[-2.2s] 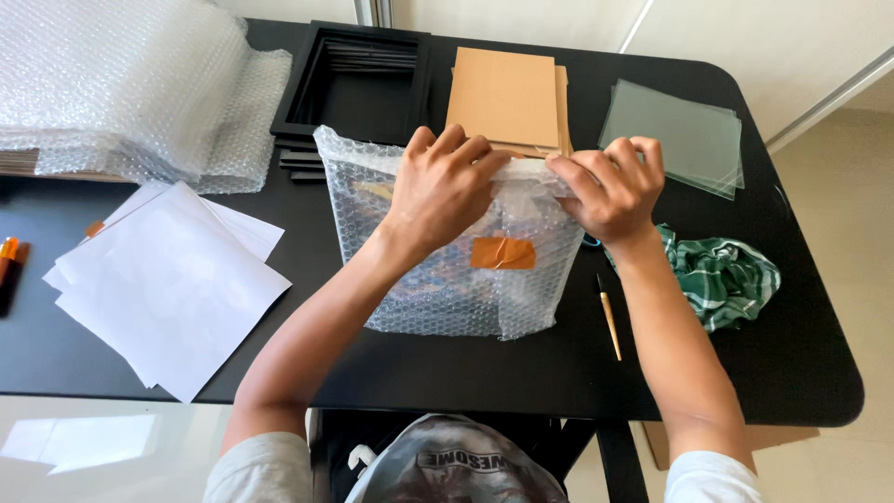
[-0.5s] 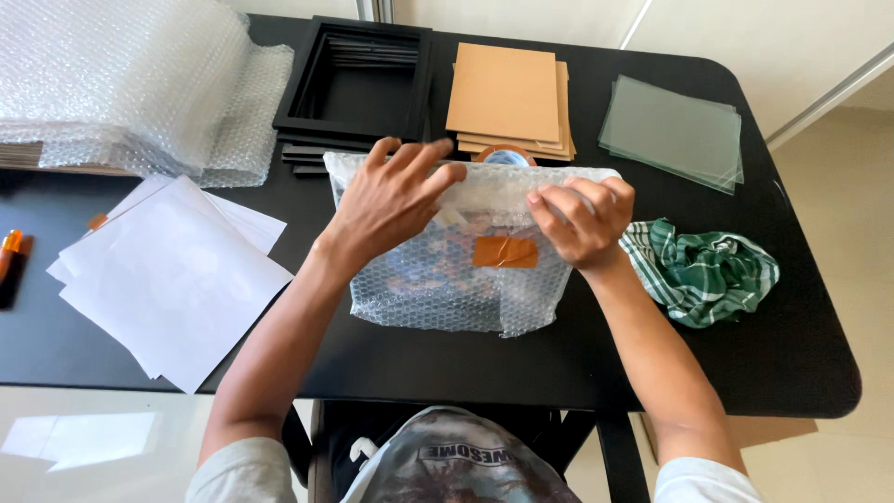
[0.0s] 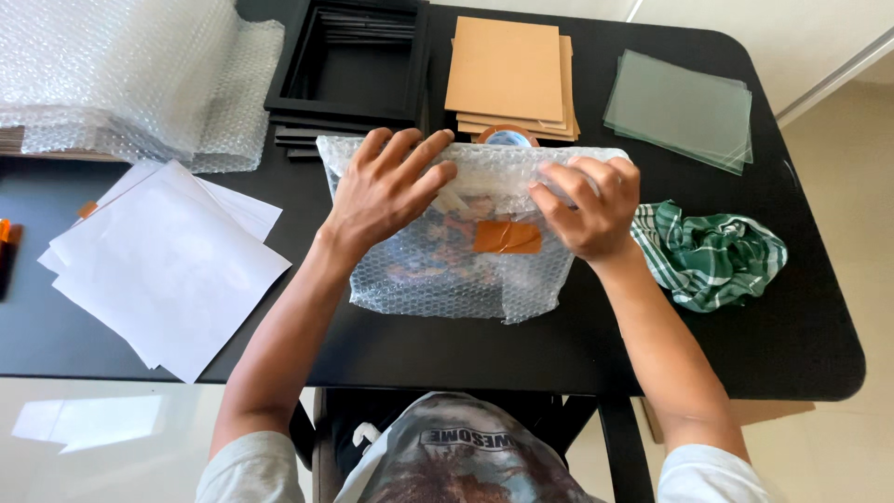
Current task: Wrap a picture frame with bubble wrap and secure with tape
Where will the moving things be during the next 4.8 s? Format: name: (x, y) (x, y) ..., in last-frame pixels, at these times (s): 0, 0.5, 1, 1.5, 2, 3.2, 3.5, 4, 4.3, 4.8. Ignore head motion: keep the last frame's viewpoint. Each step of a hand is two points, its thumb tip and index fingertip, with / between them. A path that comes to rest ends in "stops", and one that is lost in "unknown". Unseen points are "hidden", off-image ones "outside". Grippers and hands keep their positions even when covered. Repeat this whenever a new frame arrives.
bubble-wrapped picture frame: (464, 231) (461, 223) (462, 235) (459, 231) (458, 237) (455, 228) (444, 254) (446, 329) stops
left hand: (444, 172)/(453, 161) (457, 138)/(427, 136) (462, 161)/(429, 177) (445, 163)/(415, 165) (411, 161)/(421, 148) (406, 167)/(428, 171) (404, 176)/(421, 180) (406, 251)/(418, 254) (411, 264)/(420, 260) (454, 302)/(456, 263)
right hand: (536, 176)/(538, 185) (531, 139)/(532, 137) (529, 152)/(541, 178) (526, 158)/(534, 170) (542, 183)/(555, 158) (534, 167)/(538, 177) (509, 170)/(511, 179) (501, 248)/(507, 255) (491, 273)/(498, 261) (481, 309)/(489, 263)

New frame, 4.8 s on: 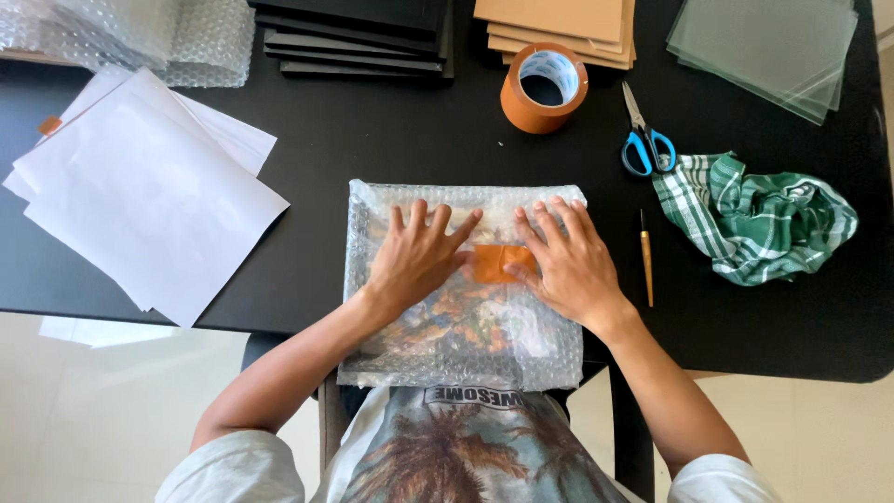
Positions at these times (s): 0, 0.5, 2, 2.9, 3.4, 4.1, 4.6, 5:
orange tape roll: (543, 88) (543, 88) (469, 99) (457, 122) (473, 111) (477, 116) (478, 120) (481, 126)
blue-handled scissors: (643, 133) (643, 133) (643, 133) (643, 133) (643, 133) (640, 133) (596, 125) (546, 142)
left hand: (470, 256)/(476, 213) (497, 254)/(505, 210) (472, 121)/(474, 59) (457, 104)/(457, 100) (473, 100)/(471, 101) (478, 111)/(478, 118) (473, 111)/(480, 115) (474, 113)/(486, 116)
right hand: (501, 268)/(514, 215) (510, 247)/(520, 213) (461, 149)/(478, 145) (451, 163)/(463, 155) (457, 168)/(481, 137) (638, 158)/(658, 154) (593, 169)/(618, 128) (557, 186)/(579, 130)

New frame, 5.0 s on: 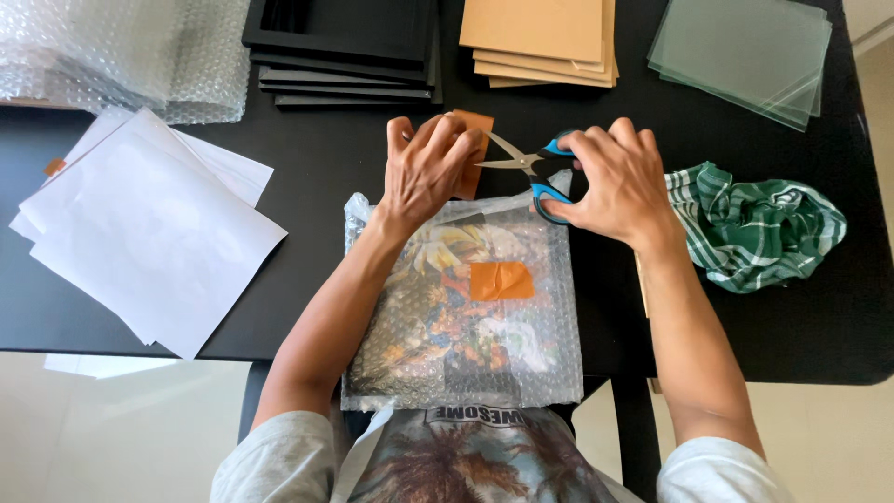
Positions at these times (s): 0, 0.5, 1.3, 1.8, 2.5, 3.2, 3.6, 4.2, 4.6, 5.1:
bubble-wrapped picture frame: (462, 302) (462, 302) (462, 302) (462, 302) (462, 302) (462, 302) (462, 302) (458, 301) (455, 300) (443, 305)
orange tape roll: (465, 154) (464, 159) (463, 162) (463, 162) (466, 162) (463, 162) (464, 158) (463, 132) stops
blue-handled scissors: (531, 163) (520, 163) (511, 168) (528, 182) (575, 164) stops
short orange tape strip: hidden hidden hidden hidden hidden (470, 158) (493, 181) (486, 218) (458, 208) (358, 244)
left hand: (459, 140)/(471, 142) (468, 148)/(464, 155) (468, 154)/(461, 157) (460, 152)/(456, 157) (467, 150)/(462, 152) (465, 153)/(464, 148) (468, 146)/(473, 95) (372, 233)/(386, 175) (360, 240)/(364, 234) (341, 251)/(350, 248)
right hand: (545, 205)/(562, 150) (537, 201)/(553, 147) (527, 191)/(537, 157) (540, 209)/(563, 171) (604, 176)/(603, 170) (476, 162)/(477, 160) (499, 221)/(510, 192) (506, 241)/(504, 226) (479, 233)/(480, 218) (352, 225)/(371, 227)

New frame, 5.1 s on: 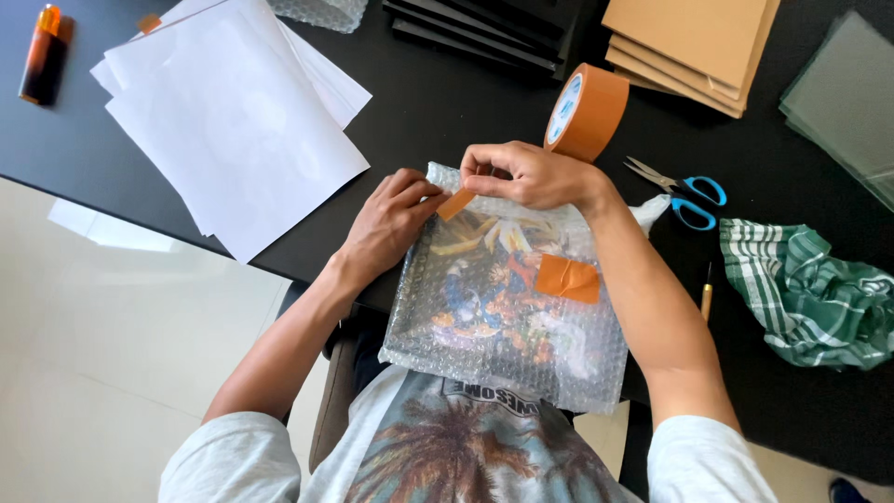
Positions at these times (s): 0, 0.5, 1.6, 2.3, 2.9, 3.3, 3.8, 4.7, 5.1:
short orange tape strip: (455, 203) (447, 205) (444, 207) (438, 217) (446, 200) stops
left hand: (437, 204)/(442, 203) (426, 225)/(426, 203) (436, 217)/(440, 216) (432, 231)/(439, 224) (454, 255)/(452, 225) (473, 249)/(468, 243) (597, 233)/(617, 193) (622, 225)/(618, 230) (603, 242)/(610, 235)
right hand: (467, 183)/(483, 190) (439, 185)/(460, 191) (441, 194)/(451, 188) (440, 202)/(459, 185) (477, 223)/(472, 195) (583, 233)/(567, 204) (638, 228)/(644, 189) (656, 244)/(654, 238) (643, 267)/(649, 240)

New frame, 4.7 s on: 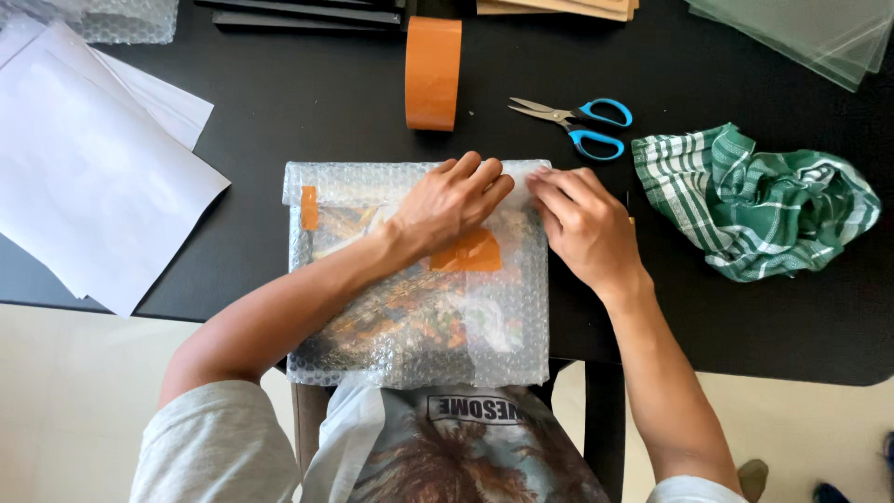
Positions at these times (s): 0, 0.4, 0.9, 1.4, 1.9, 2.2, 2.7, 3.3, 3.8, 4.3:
orange tape roll: (433, 74) (433, 74) (433, 74) (442, 57) (423, 57) (420, 59) (419, 76) (420, 90) stops
left hand: (493, 182)/(491, 189) (487, 204)/(491, 195) (481, 200)/(489, 202) (468, 215)/(476, 202) (420, 106)/(420, 54) (424, 92)/(412, 84) (418, 72)/(411, 77) (411, 40)/(401, 40) (399, 45)/(394, 33) (386, 51)/(385, 46)
right hand: (535, 194)/(529, 188) (527, 222)/(524, 192) (473, 135)/(483, 101) (425, 123)/(432, 105) (416, 128)/(428, 124) (414, 127)/(431, 130) (416, 136)/(431, 132) (419, 125)/(430, 106) (437, 109)/(436, 85) (431, 112)/(434, 80)

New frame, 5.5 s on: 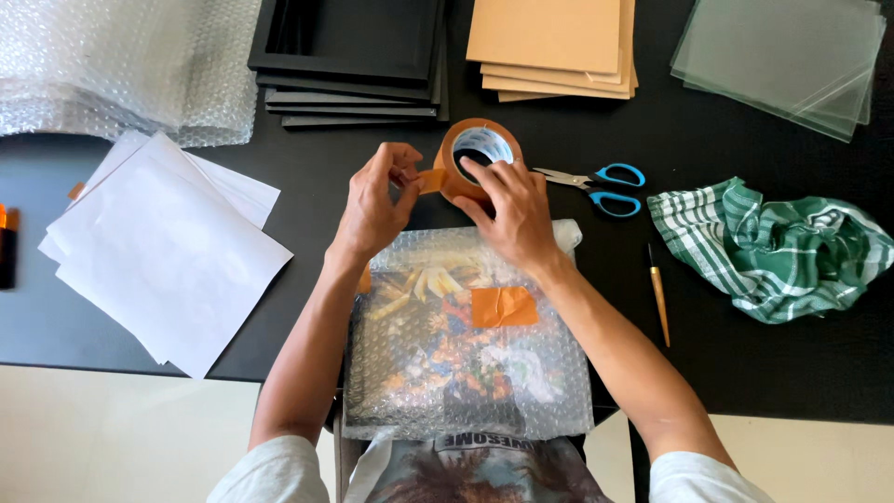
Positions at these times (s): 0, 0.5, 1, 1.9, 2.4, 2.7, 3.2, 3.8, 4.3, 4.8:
orange tape roll: (479, 159) (463, 164) (460, 167) (457, 172) (450, 185) (454, 177) stops
blue-handled scissors: (590, 183) (587, 183) (608, 154) (434, 150) (428, 162) (421, 175) (596, 167) (614, 191) stops
short orange tape strip: (430, 180) (417, 185) (406, 187) (400, 191) (395, 196) (362, 183) (435, 201) (531, 243) (598, 269) (550, 252)
left hand: (422, 188)/(417, 162) (437, 209)/(413, 156) (396, 194)/(386, 157) (401, 189)/(402, 182) (399, 187)/(397, 183) (371, 169)/(370, 163) (432, 182)/(429, 171) (521, 244)/(536, 218) (534, 249)/(539, 197) (520, 264)/(527, 260)
right hand: (456, 201)/(465, 166) (592, 192)/(589, 176) (624, 188)/(629, 169) (463, 154)/(435, 118) (428, 135)/(427, 137) (455, 176)/(439, 143) (603, 192)/(629, 183) (544, 243)/(542, 216) (605, 253)/(609, 240) (551, 240)/(560, 236)

